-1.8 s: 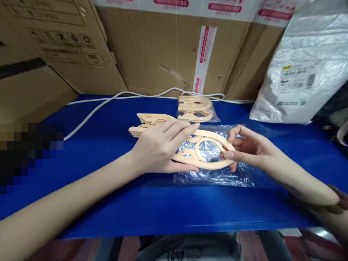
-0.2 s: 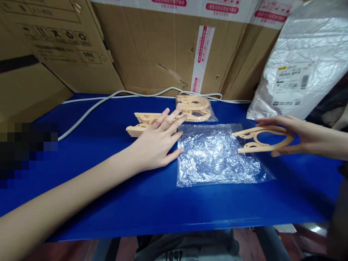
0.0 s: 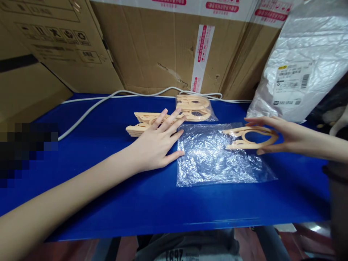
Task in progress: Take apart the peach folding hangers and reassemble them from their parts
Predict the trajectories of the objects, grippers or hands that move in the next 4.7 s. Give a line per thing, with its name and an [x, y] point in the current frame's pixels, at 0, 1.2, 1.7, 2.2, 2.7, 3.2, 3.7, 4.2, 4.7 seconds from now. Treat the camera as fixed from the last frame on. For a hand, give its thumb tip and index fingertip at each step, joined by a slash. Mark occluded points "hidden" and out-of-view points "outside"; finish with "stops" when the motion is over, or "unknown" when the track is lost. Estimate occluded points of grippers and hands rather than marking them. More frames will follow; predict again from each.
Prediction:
peach folding hanger: [251, 138] [212, 144] [210, 143] [201, 138] stops
left hand: [185, 152]/[187, 132] [187, 161]/[204, 153] [188, 167]/[207, 163] [191, 170]/[208, 166] [191, 170]/[209, 166] [185, 155]/[188, 155] [186, 156]/[190, 156] [188, 155]/[196, 151] [171, 125]/[158, 103]
right hand: [256, 146]/[244, 120] [231, 151]/[224, 120] [232, 145]/[225, 119] [221, 148]/[217, 117] [219, 144]/[212, 124] [221, 142]/[214, 121] [222, 143]/[214, 128] [220, 141]/[212, 128] [230, 144]/[223, 117]

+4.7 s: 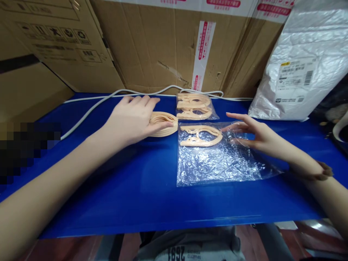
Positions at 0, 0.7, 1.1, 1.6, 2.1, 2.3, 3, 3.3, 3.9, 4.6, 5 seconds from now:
peach folding hanger: [154, 120] [187, 135] [204, 143] [209, 138] [205, 142] [207, 148] [268, 134] [253, 150] [266, 144] [232, 158] [216, 160]
left hand: [173, 123]/[159, 101] [202, 154]/[193, 115] [211, 168]/[204, 122] [200, 162]/[204, 119] [202, 159]/[204, 123] [207, 166]/[209, 127] [189, 145]/[181, 144] [189, 148]/[180, 145] [188, 149]/[180, 144] [190, 153]/[185, 144] [197, 176]/[186, 144]
right hand: [232, 141]/[225, 114] [228, 145]/[227, 142] [227, 147]/[233, 140] [231, 142]/[237, 136] [223, 155]/[221, 123] [214, 166]/[208, 134] [269, 143]/[263, 124] [261, 160]/[249, 139] [266, 154]/[263, 136] [249, 165]/[244, 147] [242, 160]/[238, 148]

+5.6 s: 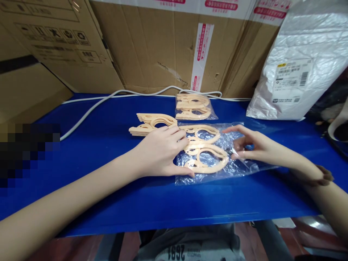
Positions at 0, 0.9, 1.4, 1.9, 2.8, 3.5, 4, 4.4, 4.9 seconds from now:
peach folding hanger: [153, 123] [153, 123] [153, 123] [154, 123] [204, 152] [208, 148] [209, 148] [240, 133] [257, 142]
left hand: [196, 175]/[186, 146] [193, 173]/[186, 145] [193, 175]/[185, 145] [171, 139]/[161, 116] [210, 174]/[213, 132] [205, 168]/[204, 122] [209, 167]/[204, 124] [205, 154]/[203, 121] [187, 141]/[178, 144]
right hand: [232, 156]/[222, 134] [224, 158]/[215, 125] [232, 141]/[223, 133] [236, 139]/[228, 132] [227, 156]/[229, 148] [229, 148]/[226, 134] [219, 170]/[214, 131] [240, 147]/[239, 116] [265, 152]/[256, 129]

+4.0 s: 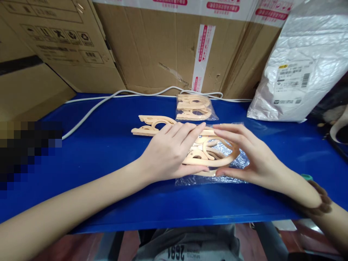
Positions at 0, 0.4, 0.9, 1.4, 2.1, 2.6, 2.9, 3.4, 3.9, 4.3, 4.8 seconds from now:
peach folding hanger: [208, 148] [239, 133] [257, 143] [227, 138] [206, 135] [202, 136] stops
left hand: [208, 167]/[203, 125] [204, 154]/[203, 121] [187, 142]/[178, 144] [184, 140]/[174, 145] [175, 133]/[174, 147] [176, 128]/[180, 147] [177, 128]/[178, 147] [185, 139]/[179, 130] [186, 145]/[183, 131] [186, 144]/[182, 132] [184, 143]/[182, 128]
right hand: [218, 170]/[213, 132] [240, 147]/[239, 117] [265, 153]/[256, 130] [232, 153]/[230, 131] [224, 143]/[220, 121] [220, 143]/[216, 121] [219, 143]/[216, 121] [219, 143]/[218, 124] [221, 144]/[218, 125] [224, 144]/[216, 132] [224, 145]/[216, 133]

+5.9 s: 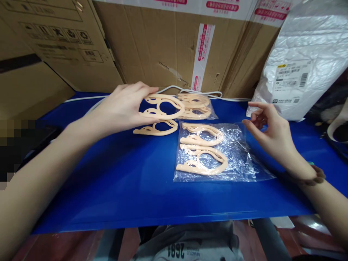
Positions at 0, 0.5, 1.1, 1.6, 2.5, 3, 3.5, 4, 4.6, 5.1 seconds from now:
peach folding hanger: [161, 107] [209, 142] [257, 120] [241, 149] [216, 158] [209, 157] [202, 156] stops
left hand: [163, 116]/[158, 89] [200, 153]/[215, 123] [171, 143]/[194, 124] [174, 157]/[193, 138] [175, 165]/[163, 167] [178, 170]/[166, 171] [179, 171]/[171, 172] [176, 171]/[166, 171] [158, 172]/[156, 175] [162, 133]/[160, 113]
right hand: [246, 120]/[245, 103] [216, 159]/[215, 126] [264, 137]/[267, 118] [246, 149]/[244, 136] [238, 167]/[236, 149] unknown

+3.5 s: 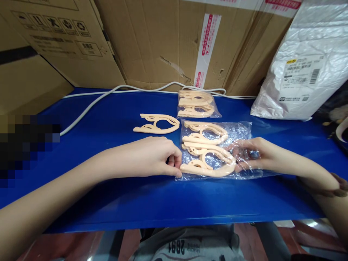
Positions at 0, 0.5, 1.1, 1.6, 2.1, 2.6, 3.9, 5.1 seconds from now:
peach folding hanger: [157, 124] [157, 124] [157, 124] [158, 124] [157, 121] [185, 99] [219, 147] [231, 141]
left hand: [183, 175]/[174, 175] [179, 174]/[169, 174] [160, 175]/[158, 179] [165, 133]/[161, 111] [155, 126]/[154, 110] [177, 120]/[175, 86] [205, 160]/[213, 128] [215, 219]/[226, 192]

